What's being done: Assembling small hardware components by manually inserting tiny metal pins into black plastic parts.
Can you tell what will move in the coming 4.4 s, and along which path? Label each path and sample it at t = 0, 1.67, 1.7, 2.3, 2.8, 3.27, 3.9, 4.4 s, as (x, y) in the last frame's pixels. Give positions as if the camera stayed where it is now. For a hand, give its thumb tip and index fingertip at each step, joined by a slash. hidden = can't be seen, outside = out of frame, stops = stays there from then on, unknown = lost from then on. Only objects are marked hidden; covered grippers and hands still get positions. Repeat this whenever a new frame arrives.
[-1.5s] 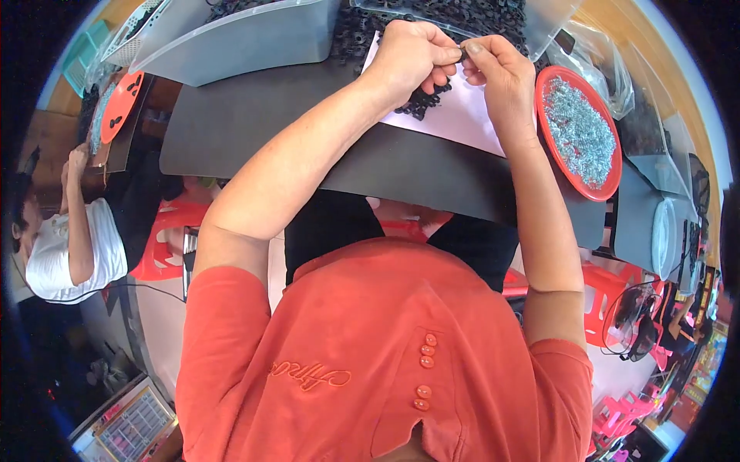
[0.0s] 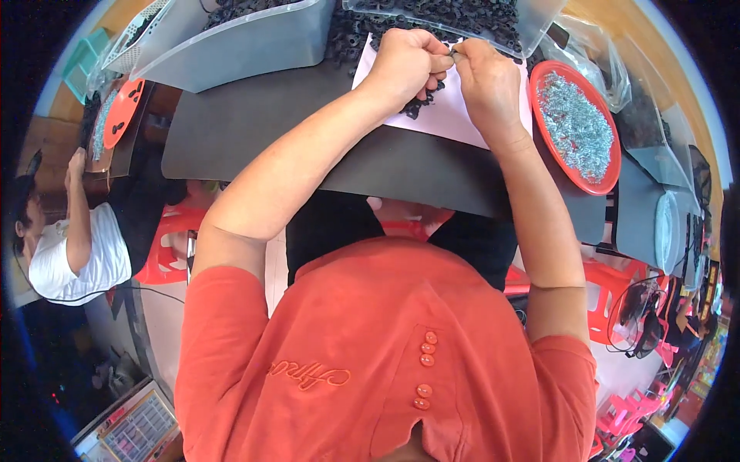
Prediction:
tiny metal pin: hidden hidden hidden (475, 47) (461, 52) (457, 60) hidden hidden
left hand: (450, 60)/(448, 62) (470, 77)/(476, 71) (470, 83)/(476, 77) (469, 46)/(463, 45) (450, 46)/(449, 41) (446, 56)/(451, 50) (486, 88)/(487, 77) (411, 75)/(407, 67)
right hand: (459, 56)/(460, 54) (530, 32)/(536, 25) (529, 31)/(533, 25) (485, 49)/(477, 46) (475, 50)/(466, 50) (463, 62)/(463, 60) (515, 50)/(512, 44) (505, 49)/(505, 48)

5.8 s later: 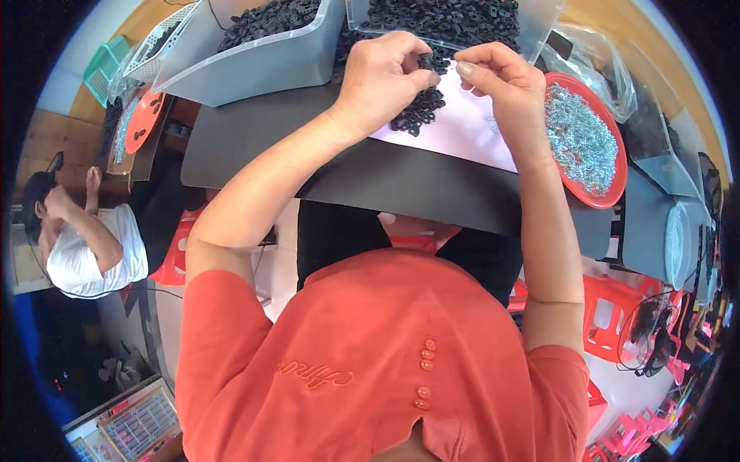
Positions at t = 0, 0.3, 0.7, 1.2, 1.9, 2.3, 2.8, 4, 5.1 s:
small black plastic part: hidden (451, 70) (450, 70) (440, 64) (452, 66) (447, 69) (415, 34) (413, 38) (442, 63)
left hand: (433, 78)/(427, 56) (463, 87)/(453, 69) (463, 86)/(446, 74) (433, 52)/(443, 65) (437, 57)/(446, 63) (438, 65)/(446, 68) (409, 29)/(415, 34) (403, 33)/(405, 34) (441, 64)/(440, 66)
right hand: (463, 68)/(460, 62) (463, 68)/(464, 62) (469, 66)/(464, 63) (455, 73)/(457, 72) (461, 69)/(466, 67) (456, 69)/(457, 61) (469, 68)/(468, 65) (394, 75)/(392, 79) (455, 54)/(451, 58)

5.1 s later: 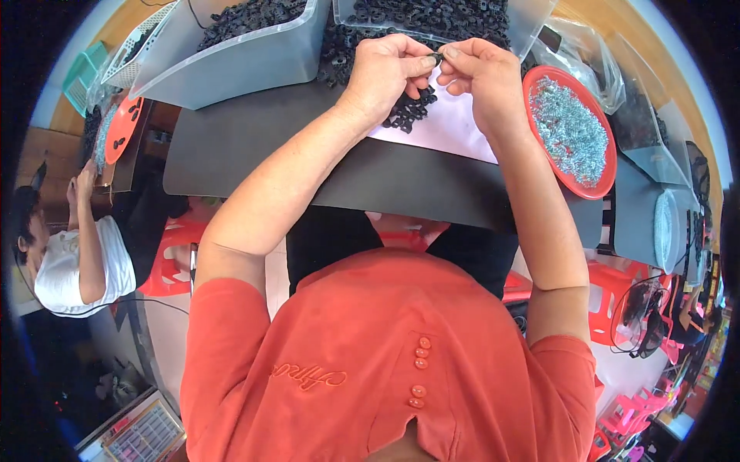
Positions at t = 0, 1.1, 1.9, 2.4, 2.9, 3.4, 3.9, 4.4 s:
right hand: (447, 48)/(443, 53) (448, 63)/(441, 63) (438, 70)/(442, 63) (450, 67)/(445, 66) (443, 69)/(444, 65) (447, 69)/(448, 66) (451, 64)/(444, 65) (452, 65)/(451, 61)

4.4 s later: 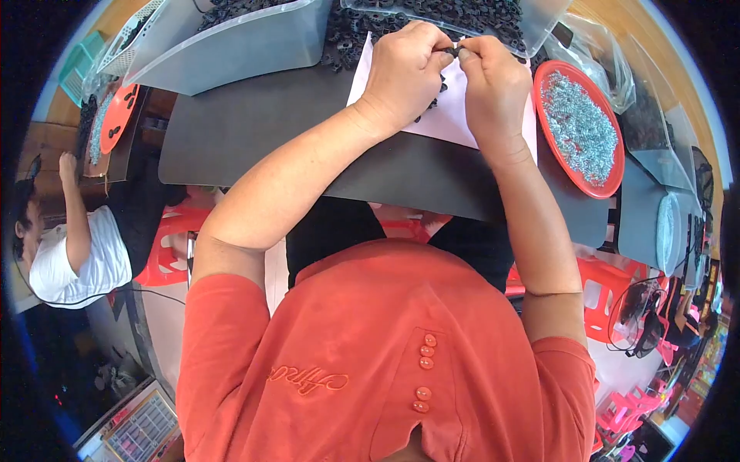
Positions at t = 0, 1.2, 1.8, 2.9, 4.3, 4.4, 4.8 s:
left hand: (448, 54)/(446, 47) (438, 61)/(436, 54) (442, 48)/(441, 48) outside (484, 58)/(484, 68) stops
right hand: (466, 54)/(464, 50) (448, 63)/(457, 62) (452, 55)/(459, 43) (554, 25)/(558, 13) (496, 64)/(490, 60) (499, 63)/(492, 56) (506, 60)/(503, 37)

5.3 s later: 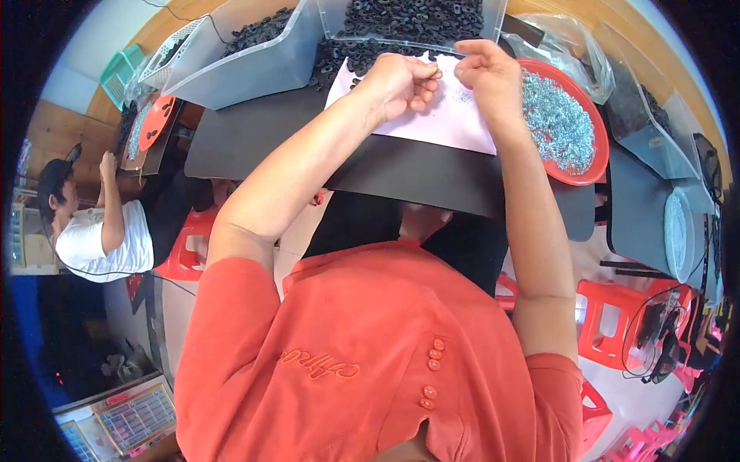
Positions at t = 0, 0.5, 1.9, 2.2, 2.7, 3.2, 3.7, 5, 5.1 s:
tiny metal pin: (437, 76) (429, 86) (443, 72) (438, 72) (434, 76) (429, 83) hidden (393, 58) (399, 53)
small black plastic part: hidden hidden hidden hidden hidden hidden (366, 90) (388, 68) (392, 64)
left hand: (433, 66)/(438, 78) (431, 90)/(438, 98) (369, 300)/(419, 306) (366, 106)/(362, 97) (360, 109)/(358, 93) (364, 106)/(353, 97) (364, 87)/(363, 80) (384, 73)/(387, 55) (385, 68)/(390, 54)
right hand: (458, 71)/(455, 51) (435, 83)/(431, 79) (450, 74)/(446, 73) (444, 74)/(440, 72) (437, 79)/(438, 78) (434, 83)/(435, 83) (379, 133)/(374, 128) (402, 59)/(395, 55) (407, 54)/(401, 50)

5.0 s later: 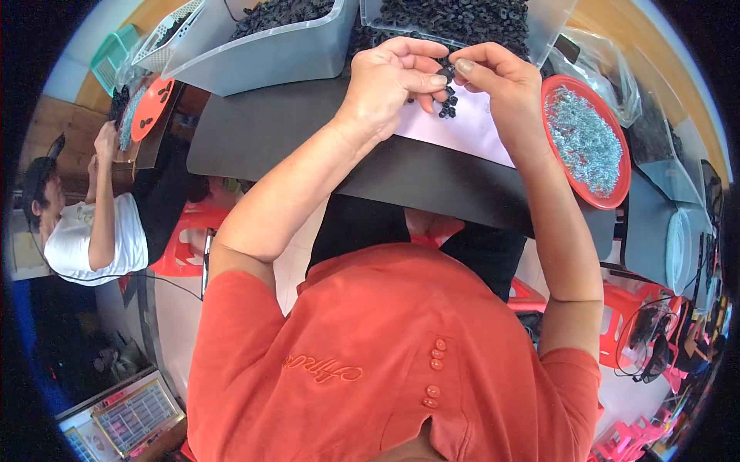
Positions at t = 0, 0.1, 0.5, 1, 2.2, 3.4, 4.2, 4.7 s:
tiny metal pin: (453, 61) (461, 57) (463, 60) (473, 57) hidden hidden hidden hidden
small black plastic part: (444, 70) (449, 67) (456, 47) (461, 54) (454, 61) (428, 41) (441, 52) (456, 67)
small black plastic part: hidden hidden hidden hidden hidden (406, 81) (447, 67) (463, 63)
left hand: (441, 76)/(442, 55) (443, 71)/(445, 55) (449, 49)/(451, 38) (452, 55)/(450, 44) (453, 62)/(456, 64) (420, 38)/(426, 39) (435, 51)/(438, 49) (453, 66)/(454, 66)
right hand: (464, 65)/(455, 58) (471, 61)/(463, 54) (476, 61)/(465, 59) (488, 57)/(479, 59) (464, 72)/(463, 58) (407, 86)/(407, 80) (449, 71)/(445, 64) (471, 59)/(463, 58)

